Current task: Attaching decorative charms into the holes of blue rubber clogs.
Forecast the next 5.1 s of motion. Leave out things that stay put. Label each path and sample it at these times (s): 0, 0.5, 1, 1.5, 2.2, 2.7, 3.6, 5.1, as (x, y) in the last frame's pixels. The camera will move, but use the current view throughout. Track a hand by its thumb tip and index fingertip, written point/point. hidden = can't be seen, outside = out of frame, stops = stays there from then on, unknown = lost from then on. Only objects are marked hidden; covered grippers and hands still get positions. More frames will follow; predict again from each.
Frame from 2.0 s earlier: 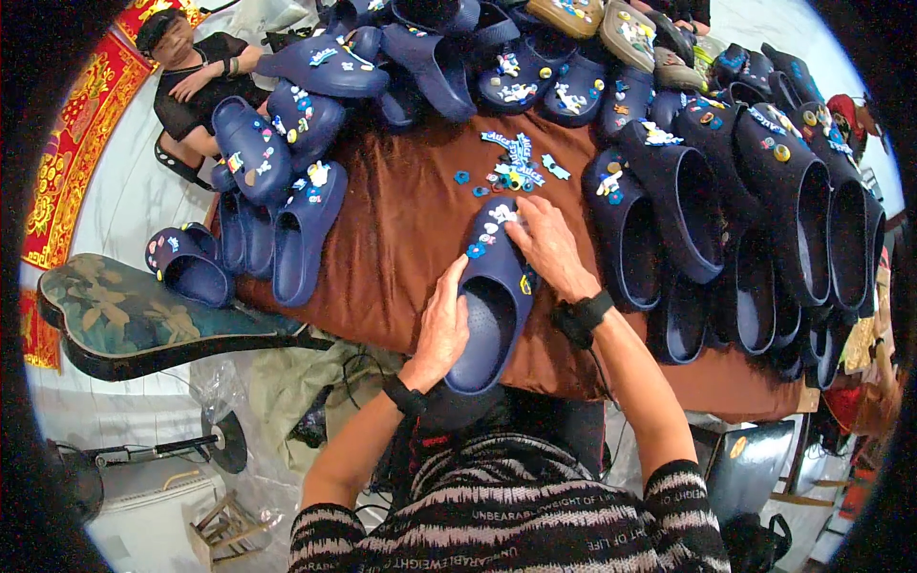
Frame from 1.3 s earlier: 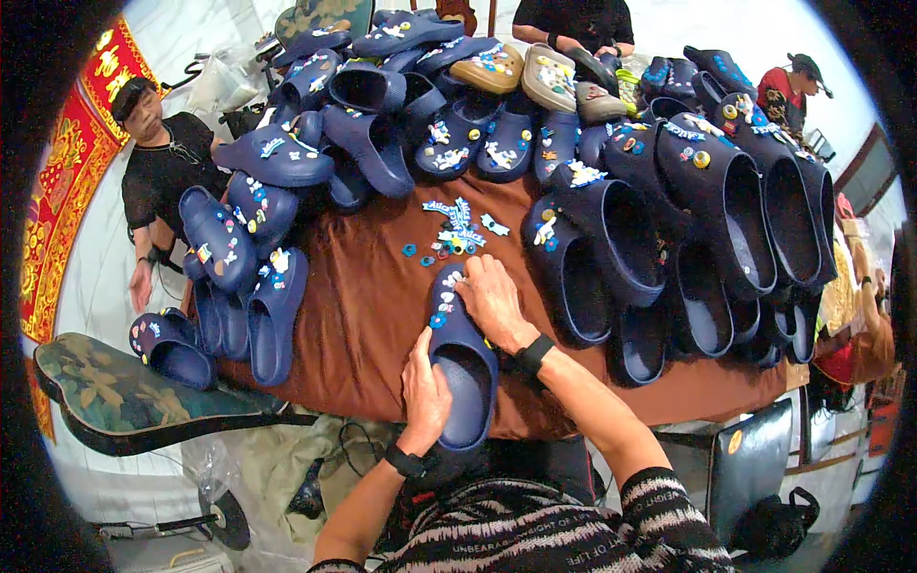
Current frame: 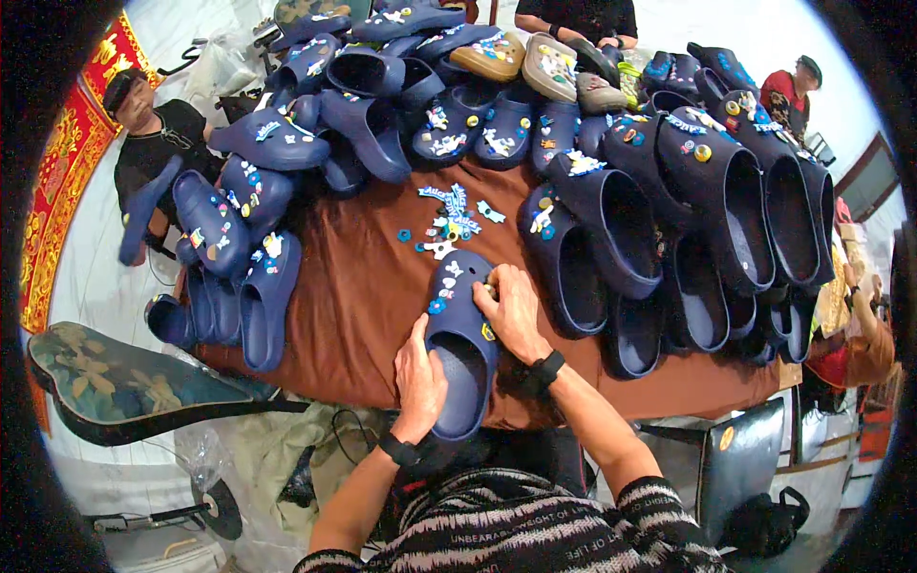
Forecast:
round yellow charm: (491, 291) (486, 272) (481, 252) (481, 252) hidden hidden hidden hidden
right hand: (473, 288)/(492, 286) (478, 239)/(490, 238) (480, 304)/(493, 296) (491, 297)/(501, 303) (434, 286)/(445, 276) (443, 281)/(454, 274) (457, 265)/(465, 253) (425, 306)/(449, 274)

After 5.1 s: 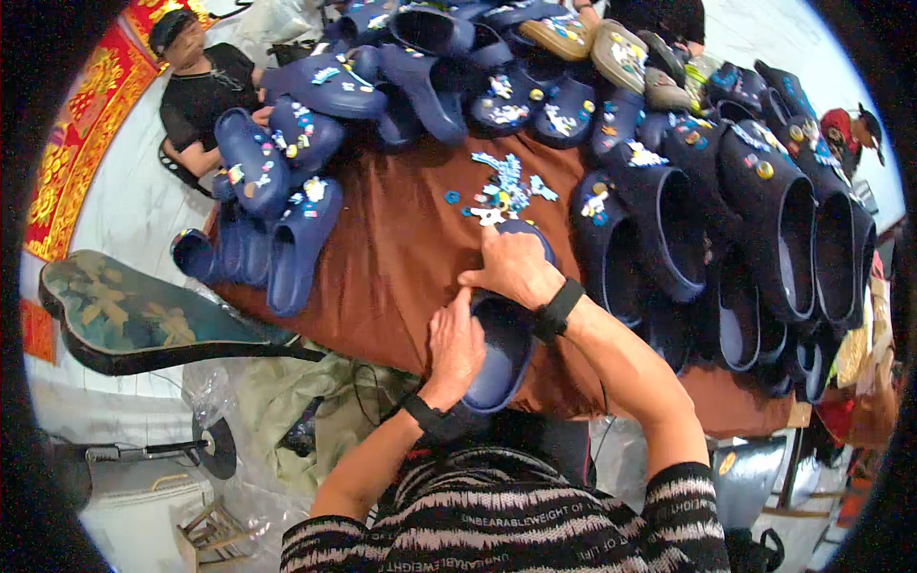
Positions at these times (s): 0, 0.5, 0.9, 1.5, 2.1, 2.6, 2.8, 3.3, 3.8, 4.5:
round blue charm: hidden hidden (545, 292) (545, 292) (545, 292) (545, 292) (545, 292) (548, 280) (552, 275) (558, 268)
right hand: (467, 271)/(495, 243) (488, 261)/(497, 252) (511, 243)/(506, 243) (491, 254)/(508, 248) (520, 237)/(524, 238) (525, 185)/(530, 196) (529, 194)/(534, 202) (540, 284)/(546, 274) (538, 281)/(547, 293) (567, 255)/(557, 262)

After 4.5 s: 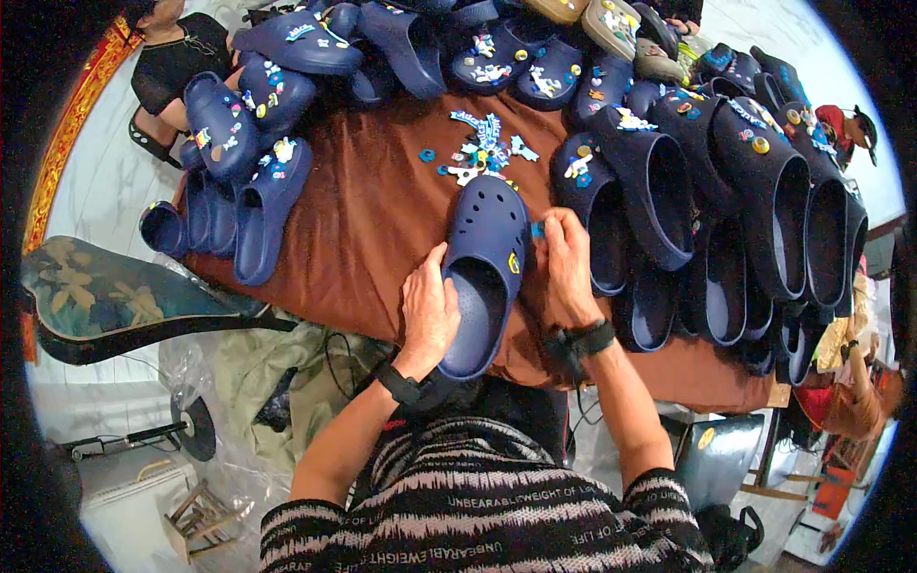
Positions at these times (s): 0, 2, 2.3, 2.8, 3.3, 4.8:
white rabbit charm: (464, 173) hidden (471, 152) (509, 196) (499, 195) (495, 191)
left hand: (447, 281)/(439, 244) (457, 291)/(448, 252) (461, 293)/(448, 251) (466, 264)/(487, 225) (463, 268)/(484, 226) (474, 261)/(486, 225)
right hand: (547, 217)/(536, 224) (466, 189)/(477, 170) (481, 153)/(490, 153) (520, 187)/(524, 178) (515, 202)/(516, 194) (506, 202)/(513, 201)

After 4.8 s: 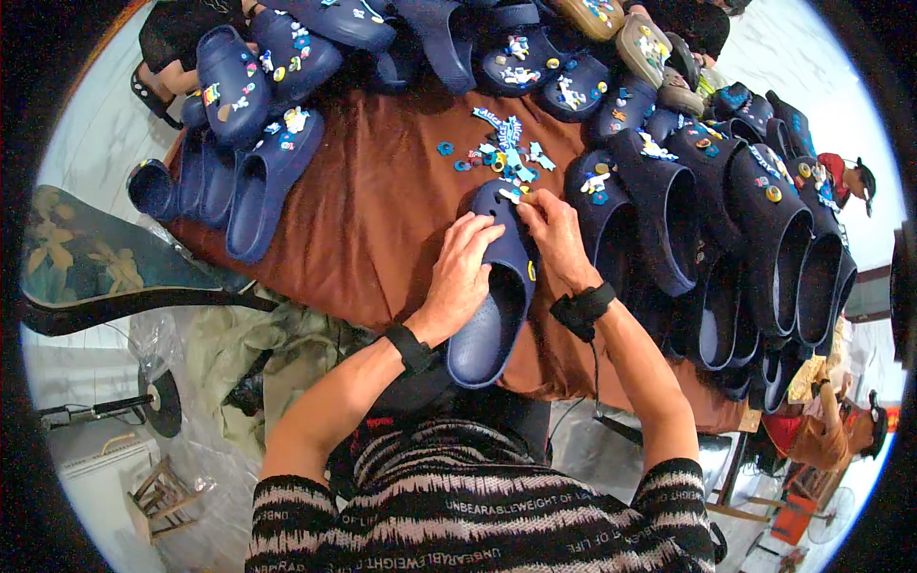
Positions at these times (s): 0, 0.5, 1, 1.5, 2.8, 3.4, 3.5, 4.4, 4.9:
white rabbit charm: (510, 195) (493, 188) (484, 198) (486, 193) (485, 200) (495, 200) stops
left hand: (479, 263)/(497, 228) (474, 268)/(498, 230) (478, 265)/(493, 231) (479, 265)/(492, 231) (475, 266)/(490, 231) (474, 269)/(490, 233) (474, 268)/(490, 232) (487, 233)/(482, 213) (491, 204)/(489, 181)
right hand: (517, 207)/(523, 206) (502, 201)/(506, 196) (500, 209)/(501, 205) (504, 195)/(503, 194) (509, 216)/(500, 207) (520, 180)/(528, 171) (519, 182)/(527, 173) (535, 224)/(540, 218) unknown

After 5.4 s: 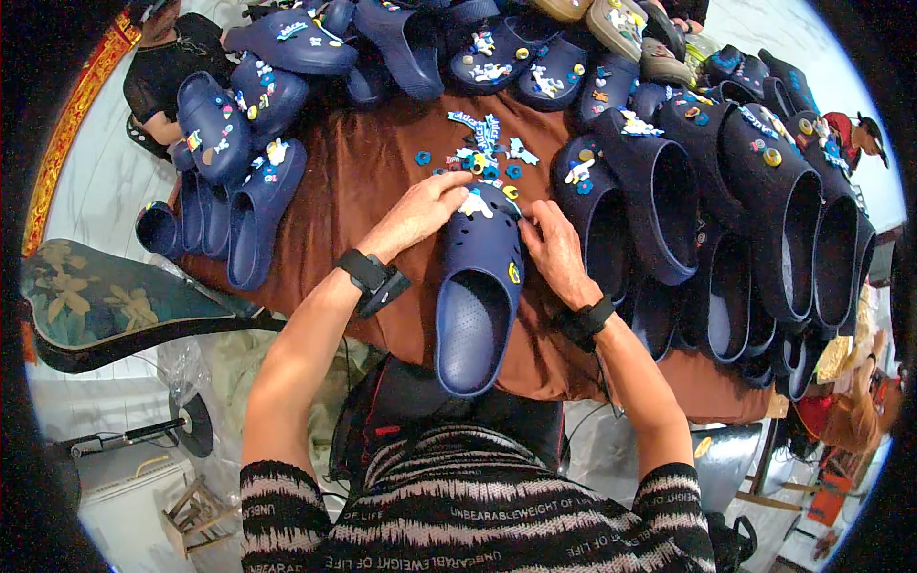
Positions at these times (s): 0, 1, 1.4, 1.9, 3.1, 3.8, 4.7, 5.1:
round yellow charm: (510, 192) (510, 192) (510, 192) (510, 192) (510, 192) (517, 184) (501, 223) (504, 219)
blue and white Alice lettering charm: (517, 212) (501, 215) (512, 216) (521, 225) (500, 248) (513, 250) stops
left hand: (464, 193)/(467, 178) (469, 204)/(475, 185) (461, 241)/(453, 205) (442, 282)/(436, 245) unknown
right hand: (522, 224)/(528, 218) (519, 226)/(519, 219) (521, 228)/(524, 221) (524, 242)/(527, 236) (522, 240)/(520, 240) (516, 192)/(518, 182) (500, 221)/(517, 232) (506, 200)/(518, 205)

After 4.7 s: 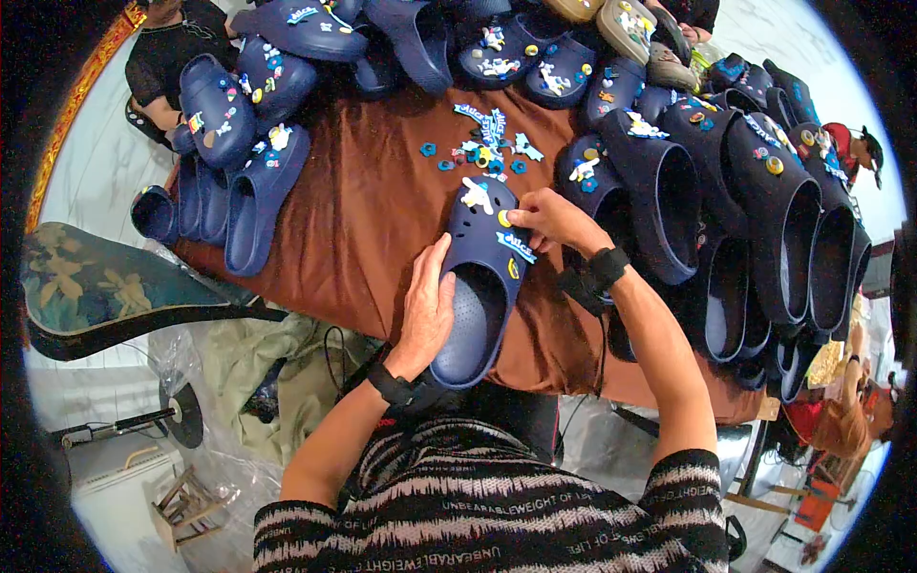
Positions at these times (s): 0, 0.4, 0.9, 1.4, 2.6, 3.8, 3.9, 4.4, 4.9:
small teal charm: hidden hidden (522, 167) (500, 199) hidden (495, 198) stops
small blue charm: hidden hidden hidden hidden hidden hidden hidden (527, 198) (519, 247)
right hand: (503, 216)/(519, 227) (509, 196)/(521, 201) (519, 176)/(523, 161) (503, 185)/(505, 197) (492, 197)/(513, 195) (496, 176)/(502, 164) (496, 177)/(502, 164) (527, 201)/(524, 196) (523, 259)/(529, 247)

